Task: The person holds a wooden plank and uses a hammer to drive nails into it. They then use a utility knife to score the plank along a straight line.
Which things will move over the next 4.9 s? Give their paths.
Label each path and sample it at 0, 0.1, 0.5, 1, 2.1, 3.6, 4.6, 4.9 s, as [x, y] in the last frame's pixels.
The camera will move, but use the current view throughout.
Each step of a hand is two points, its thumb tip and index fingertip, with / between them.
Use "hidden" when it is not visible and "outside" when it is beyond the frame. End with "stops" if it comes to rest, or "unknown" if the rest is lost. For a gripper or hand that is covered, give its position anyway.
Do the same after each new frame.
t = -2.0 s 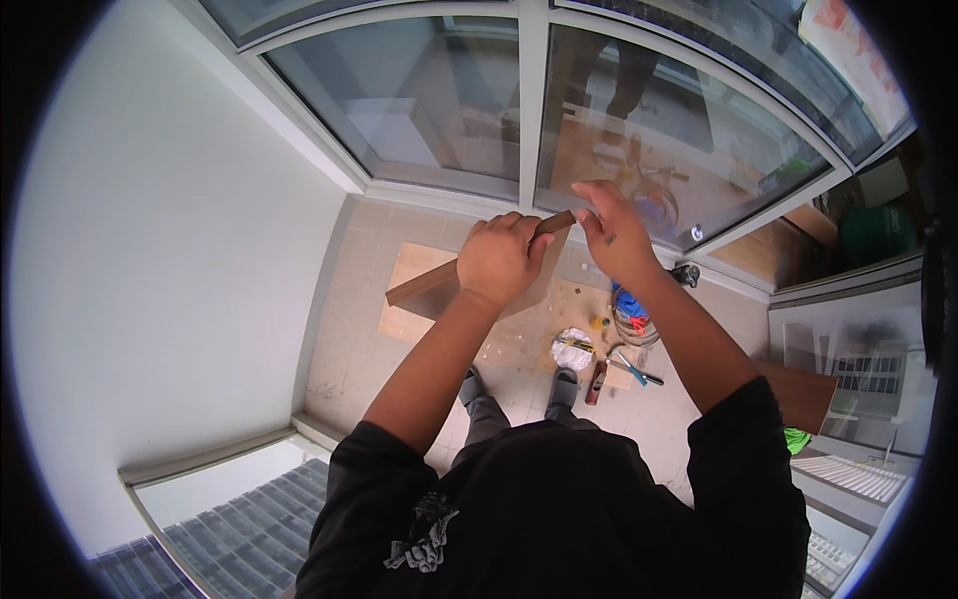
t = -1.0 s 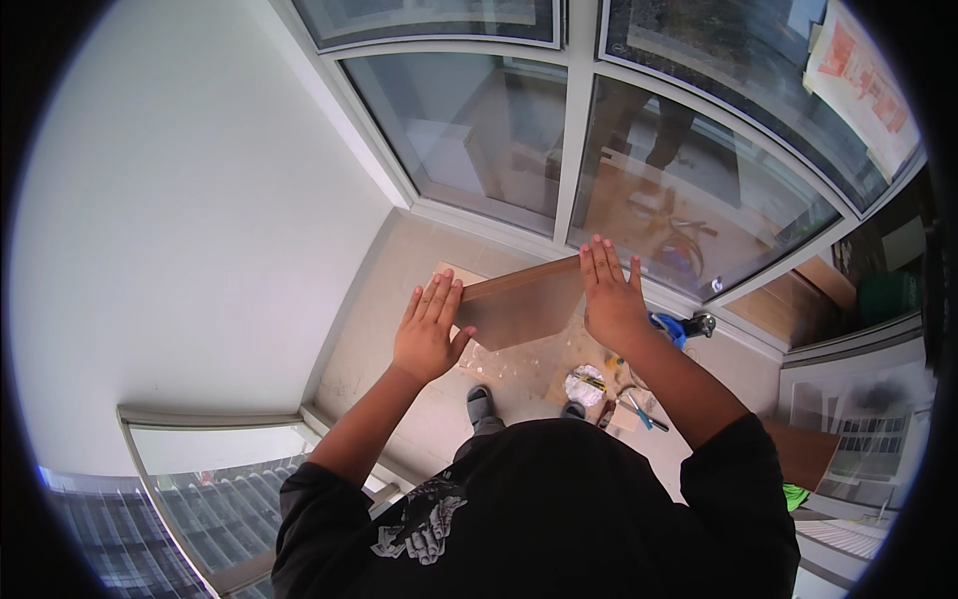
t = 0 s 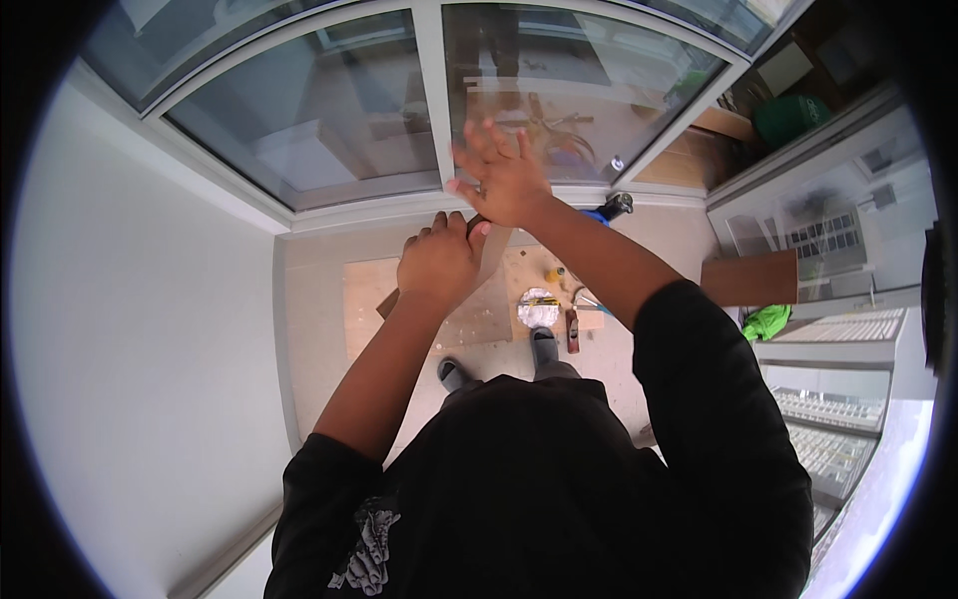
brown wooden plank: [486, 255] [490, 248] [488, 240] [498, 260] [336, 328] [476, 250] [465, 262] [464, 250]
claw hammer with teal handle: [588, 301] [588, 301] [588, 301] [588, 301] [594, 305] [665, 367] [641, 336] [584, 282]
left hand: [479, 228]/[453, 234] [477, 227]/[453, 228] [479, 229]/[467, 209] [473, 236]/[453, 233] [250, 190]/[197, 209] [476, 220]/[444, 189] [477, 216]/[463, 206] [457, 245]/[444, 215]

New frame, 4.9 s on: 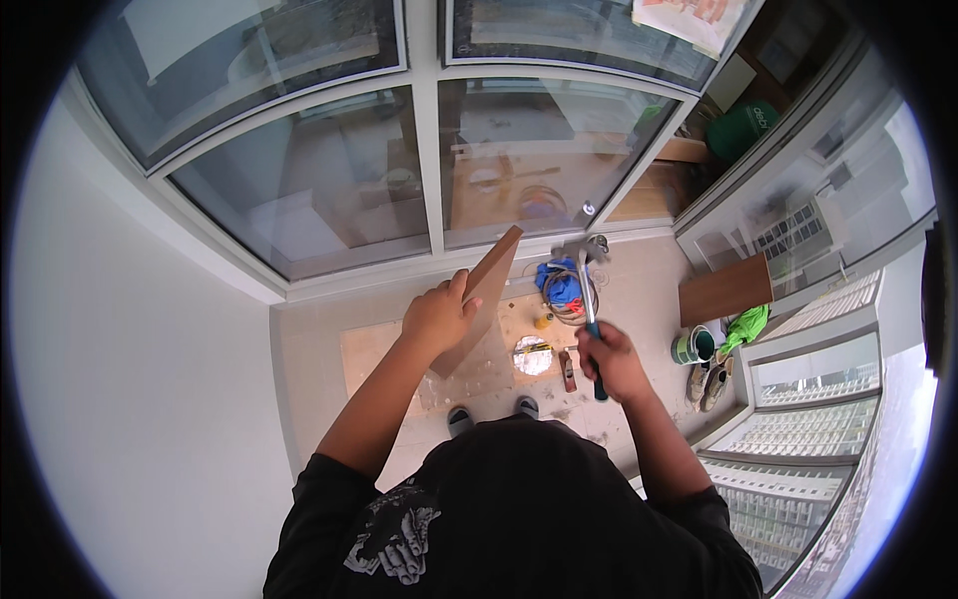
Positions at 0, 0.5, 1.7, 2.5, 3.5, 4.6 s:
brown wooden plank: [482, 299] [486, 275] [489, 274] [487, 271] [481, 282] [488, 307]
claw hammer with teal handle: [590, 311] [543, 232] [560, 223] [571, 233] [525, 225] [467, 296]
left hand: [476, 295]/[460, 270] [477, 295]/[465, 290] [482, 299]/[475, 276] [468, 303]/[484, 264] [473, 315]/[464, 270] [468, 352]/[462, 321]
right hand: [582, 334]/[578, 342] [558, 254]/[563, 274] [568, 249]/[573, 258] [588, 263]/[587, 250] [538, 245]/[552, 256] [493, 321]/[511, 325]

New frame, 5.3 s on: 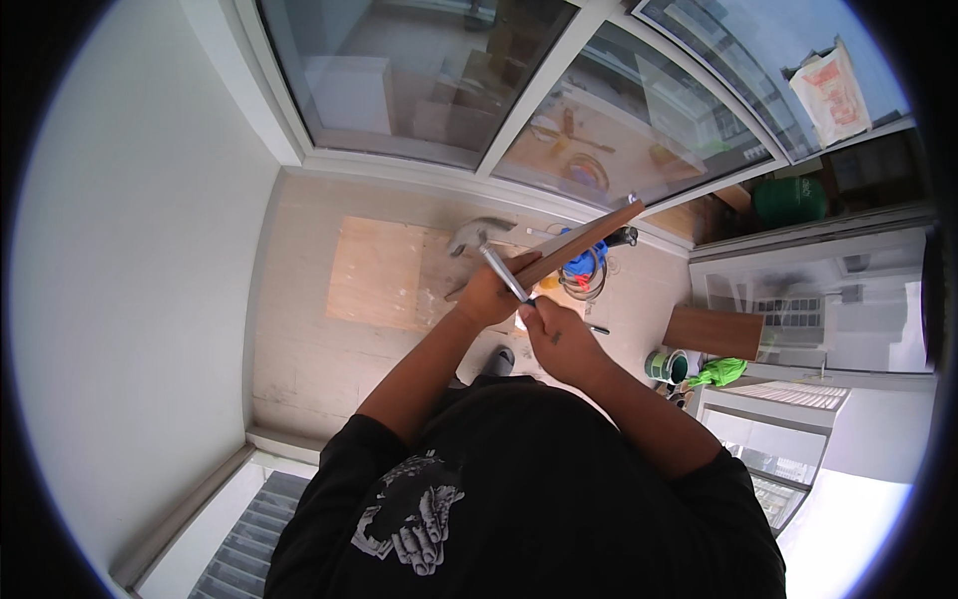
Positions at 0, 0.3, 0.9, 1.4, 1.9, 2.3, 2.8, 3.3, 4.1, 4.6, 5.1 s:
brown wooden plank: [572, 247] [568, 244] [570, 245] [565, 248] [564, 243] [563, 245] [571, 248] [574, 250] [576, 238] [587, 234] [578, 238]
claw hammer with teal handle: [503, 273] [506, 262] [544, 247] [605, 213] [644, 226] [632, 201] [555, 242] [481, 308] [574, 301] stops
right hand: [524, 311]/[534, 318] [528, 306]/[538, 321] [560, 281]/[565, 302] [614, 239]/[616, 253] [649, 229]/[644, 250] [642, 225]/[639, 249] [570, 278]/[577, 298] [508, 341]/[516, 343] [590, 336]/[590, 343] [585, 324]/[591, 333] [592, 330]/[594, 335]

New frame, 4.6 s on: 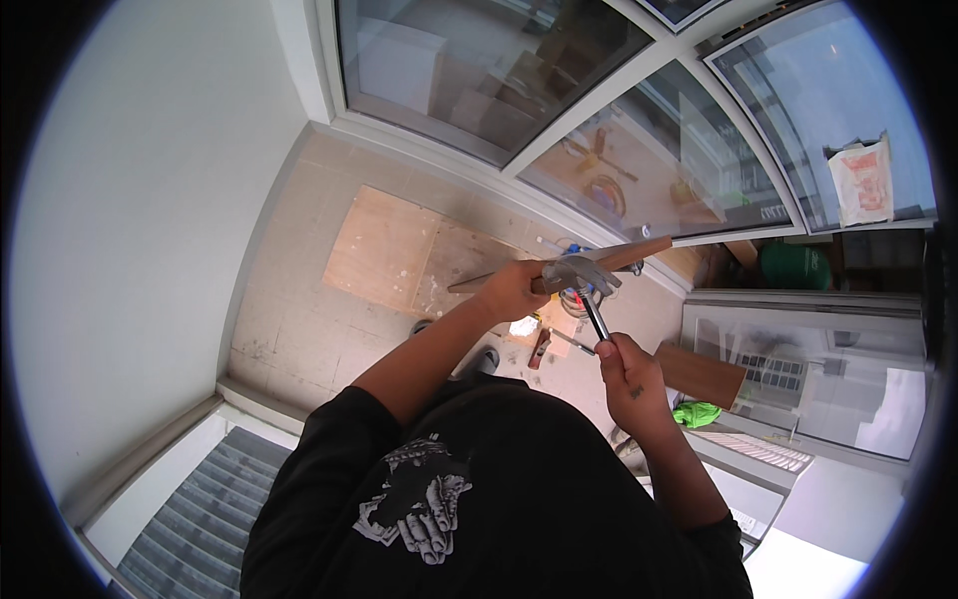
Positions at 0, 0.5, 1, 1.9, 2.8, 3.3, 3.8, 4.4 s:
brown wooden plank: [614, 258] [605, 260] [604, 261] [597, 264] [594, 270] [585, 273] [601, 273] [589, 275]
claw hammer with teal handle: [593, 313] [596, 318] [608, 315] [552, 284] [662, 282] [657, 256] [546, 295] [616, 301]
left hand: [548, 294]/[550, 278] [543, 294]/[562, 263] [539, 290]/[557, 264] [531, 294]/[550, 268] [531, 297]/[554, 266] stops
right hand: [604, 345]/[605, 355] [608, 353]/[607, 358] [618, 347]/[616, 356] [561, 313]/[564, 324] [663, 281]/[655, 294] [656, 271]/[649, 292] [554, 322]/[555, 341] [619, 333]/[615, 346]

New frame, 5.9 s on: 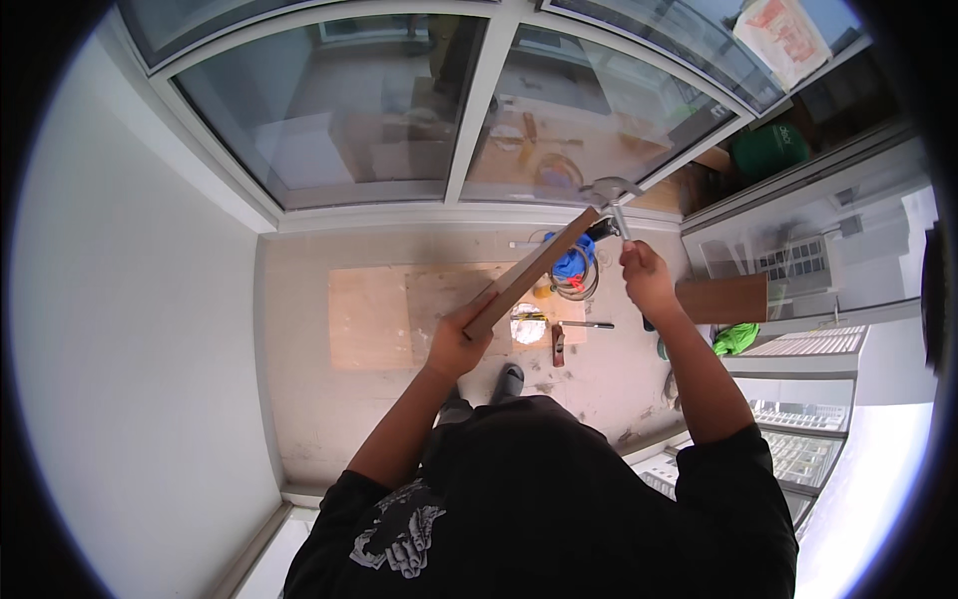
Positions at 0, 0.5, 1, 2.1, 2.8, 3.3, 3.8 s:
brown wooden plank: [528, 273] [528, 272] [523, 265] [541, 287] [518, 281] [473, 284] [419, 300]
claw hammer with teal handle: [623, 228] [573, 242] [471, 329] [585, 481] [596, 408] [578, 352] [565, 338]
left hand: [491, 331]/[495, 295] [484, 328]/[490, 289] [484, 324]/[485, 298] [519, 286]/[514, 246] [498, 250]/[477, 229] [452, 256]/[428, 224] [438, 267]/[381, 232]
right hand: [629, 245]/[625, 263] [579, 266]/[582, 277] [496, 353]/[504, 366] [581, 482]/[578, 484] [590, 424]/[584, 431] [572, 356]/[567, 360] [564, 355]/[559, 358]

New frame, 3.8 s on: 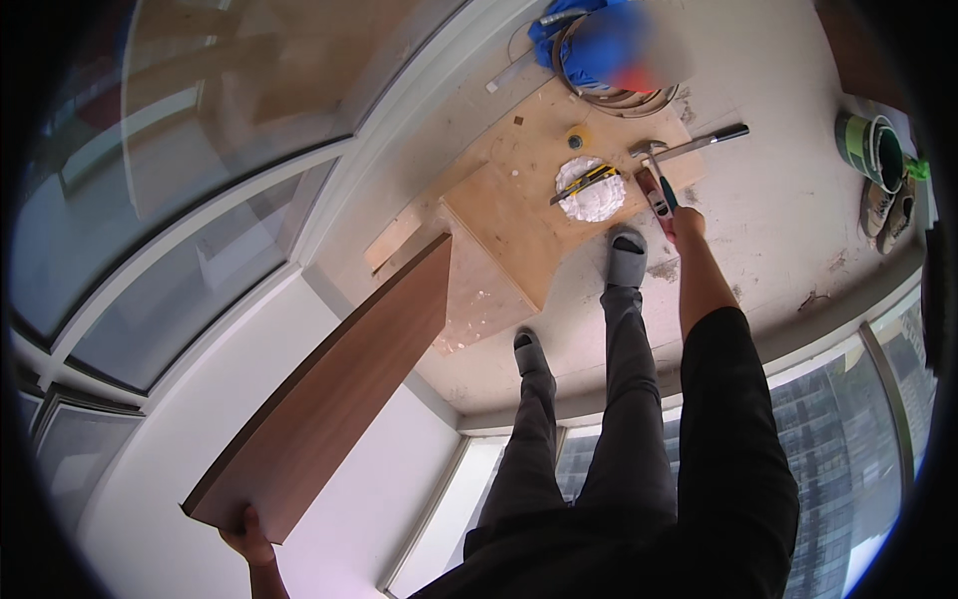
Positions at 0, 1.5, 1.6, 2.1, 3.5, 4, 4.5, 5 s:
brown wooden plank: [332, 397] [336, 407] [335, 409] [271, 486] [276, 555] outside outside outside
yellow and black utility knife: [585, 183] [615, 226] [625, 231] [667, 365] [669, 487] hidden hidden hidden
left hand: [250, 509]/[228, 492] [237, 516]/[219, 507] [242, 514]/[223, 505] [258, 496]/[231, 474] [251, 553]/[232, 534] outside outside outside
right hand: [673, 209]/[667, 217] [641, 241]/[648, 229] [647, 248]/[653, 239] [690, 365]/[698, 369] [664, 427]/[650, 434] unknown

